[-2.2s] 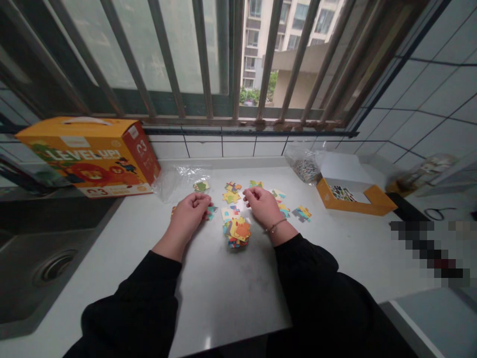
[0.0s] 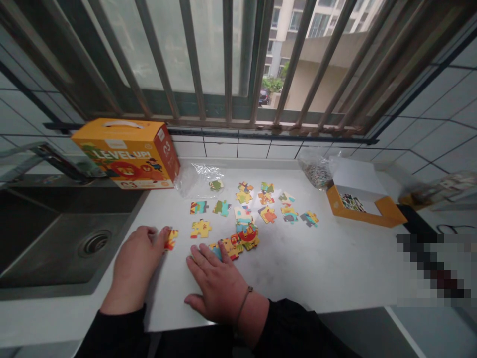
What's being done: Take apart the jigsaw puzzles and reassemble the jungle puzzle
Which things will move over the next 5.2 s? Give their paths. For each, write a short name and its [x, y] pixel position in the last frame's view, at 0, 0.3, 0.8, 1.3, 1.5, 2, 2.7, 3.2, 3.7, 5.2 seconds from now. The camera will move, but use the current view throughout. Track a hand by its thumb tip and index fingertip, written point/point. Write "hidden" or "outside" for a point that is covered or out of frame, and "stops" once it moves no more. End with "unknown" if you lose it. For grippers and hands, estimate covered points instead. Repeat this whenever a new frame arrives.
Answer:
red lion puzzle piece: [250, 237] [255, 237] [294, 249] [320, 256] stops
green leaf puzzle piece: hidden hidden [243, 225] [243, 221] [243, 225] [230, 232] hidden hidden hidden [205, 252]
purple and orange puzzle piece: hidden hidden hidden hidden hidden [266, 260] [276, 258] [279, 270] [279, 270] [281, 258]
left hand: [170, 227]/[160, 236] [216, 252]/[217, 233] [254, 289]/[260, 257] [258, 260]/[254, 231] [254, 263]/[252, 235] [239, 265]/[234, 242] [243, 240]/[240, 222] [247, 239]/[242, 221] [248, 240]/[243, 223] [244, 247]/[246, 231]
right hand: [190, 296]/[188, 258] [221, 265]/[227, 235] [265, 270]/[267, 245] [263, 250]/[260, 228] [256, 252]/[253, 230] [271, 259]/[277, 238] [232, 270]/[232, 239] [250, 228]/[252, 209] [249, 191]/[250, 182] [279, 300]/[270, 274]

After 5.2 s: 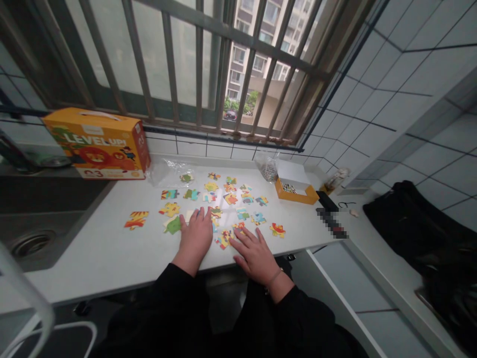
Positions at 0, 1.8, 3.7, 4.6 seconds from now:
left hand: [209, 221]/[212, 211] [193, 246]/[194, 246] [236, 261]/[234, 264] [195, 236]/[193, 238]

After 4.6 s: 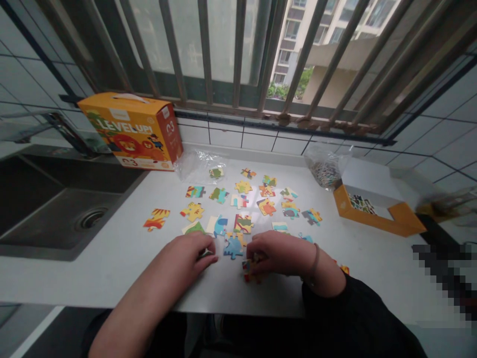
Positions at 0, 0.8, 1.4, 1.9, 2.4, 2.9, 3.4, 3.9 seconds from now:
green leaf puzzle piece: [194, 229] [194, 229] [194, 229] [194, 229] [179, 236] [160, 240] stops
blue and cream puzzle piece: [217, 225] [217, 225] [217, 225] [217, 225] [199, 224] [185, 227] stops
red and green crocodile puzzle piece: [243, 224] hidden hidden hidden [224, 214] [210, 216] stops
yellow patterned puzzle piece: [207, 253] [244, 243] [239, 245] [243, 245] [258, 233] [247, 246] stops
yellow cartoon-figure puzzle piece: [252, 268] [245, 221] [241, 222] [244, 221] [259, 212] [247, 225] stops
left hand: [214, 256]/[211, 258] [251, 244]/[244, 237] [245, 233]/[238, 236] [245, 231]/[240, 237] [229, 238]/[237, 227] [240, 244]/[247, 235] [227, 237]/[238, 227] [187, 252]/[188, 243]
right hand: [252, 276]/[251, 263] [243, 216]/[246, 208] [240, 224]/[245, 210] [246, 226]/[249, 207] [258, 220]/[259, 205] [253, 217]/[252, 208] [293, 189]/[291, 191] [301, 186]/[298, 189]

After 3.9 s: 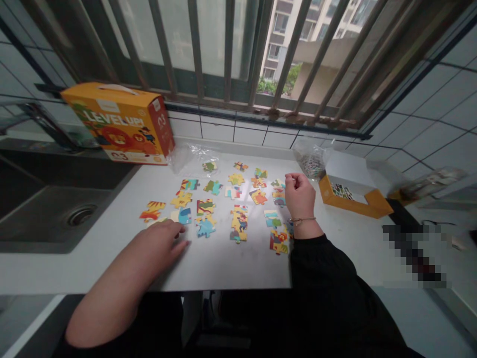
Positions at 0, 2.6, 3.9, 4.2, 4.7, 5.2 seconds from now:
teal and green puzzle piece: [213, 187] [235, 223] [225, 249] stops
left hand: [184, 241]/[183, 234] [234, 222]/[224, 213] [221, 250]/[218, 240] [221, 250]/[218, 241] [230, 258]/[227, 243] [228, 260]/[229, 247]

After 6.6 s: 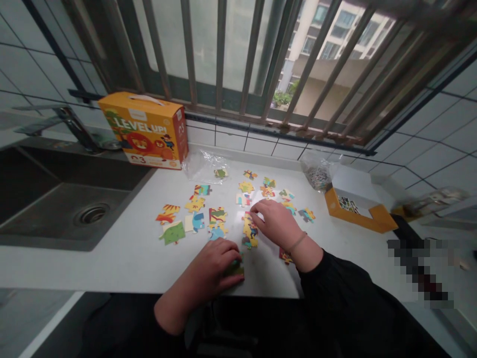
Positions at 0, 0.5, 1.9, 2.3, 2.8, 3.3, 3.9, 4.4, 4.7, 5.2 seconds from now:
left hand: [241, 277]/[240, 265] [237, 267]/[236, 256] [240, 254]/[233, 261] [202, 230]/[201, 228] [207, 234]/[206, 235] [224, 246]/[221, 242] [220, 243]/[219, 241] stops
right hand: [252, 213]/[254, 217] [311, 326]/[315, 338] [294, 260]/[296, 271] [295, 261]/[298, 274] [294, 261]/[298, 274] [294, 260]/[296, 272] [294, 260]/[296, 271] [294, 260]/[296, 272] [295, 260]/[296, 271] [286, 211]/[287, 215]

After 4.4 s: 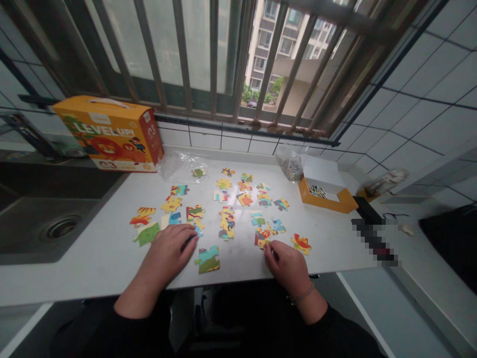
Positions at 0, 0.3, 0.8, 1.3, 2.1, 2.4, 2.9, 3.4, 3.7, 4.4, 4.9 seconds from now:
teal and green puzzle piece: [208, 260] [208, 260] [208, 260] [208, 260] [209, 259] [208, 254] [206, 250] [206, 249] stops
green and yellow puzzle piece: [247, 178] [247, 178] [247, 178] [245, 177] [250, 179] [254, 180] [223, 249] stops
left hand: [196, 239]/[196, 238] [195, 239]/[196, 238] [195, 238]/[196, 239] [196, 241]/[197, 242] [213, 272]/[215, 251] [212, 269]/[210, 245] [208, 260]/[206, 244] [206, 258]/[204, 244] [205, 257]/[205, 244] stops
right hand: [268, 246]/[271, 257] [268, 246]/[270, 257] [260, 203]/[261, 207] [251, 183]/[248, 177] [254, 186]/[252, 174] [257, 180]/[261, 183] [226, 251]/[226, 242] [226, 255]/[224, 243] [227, 260]/[220, 254] [228, 258]/[221, 252] [232, 260]/[223, 254]

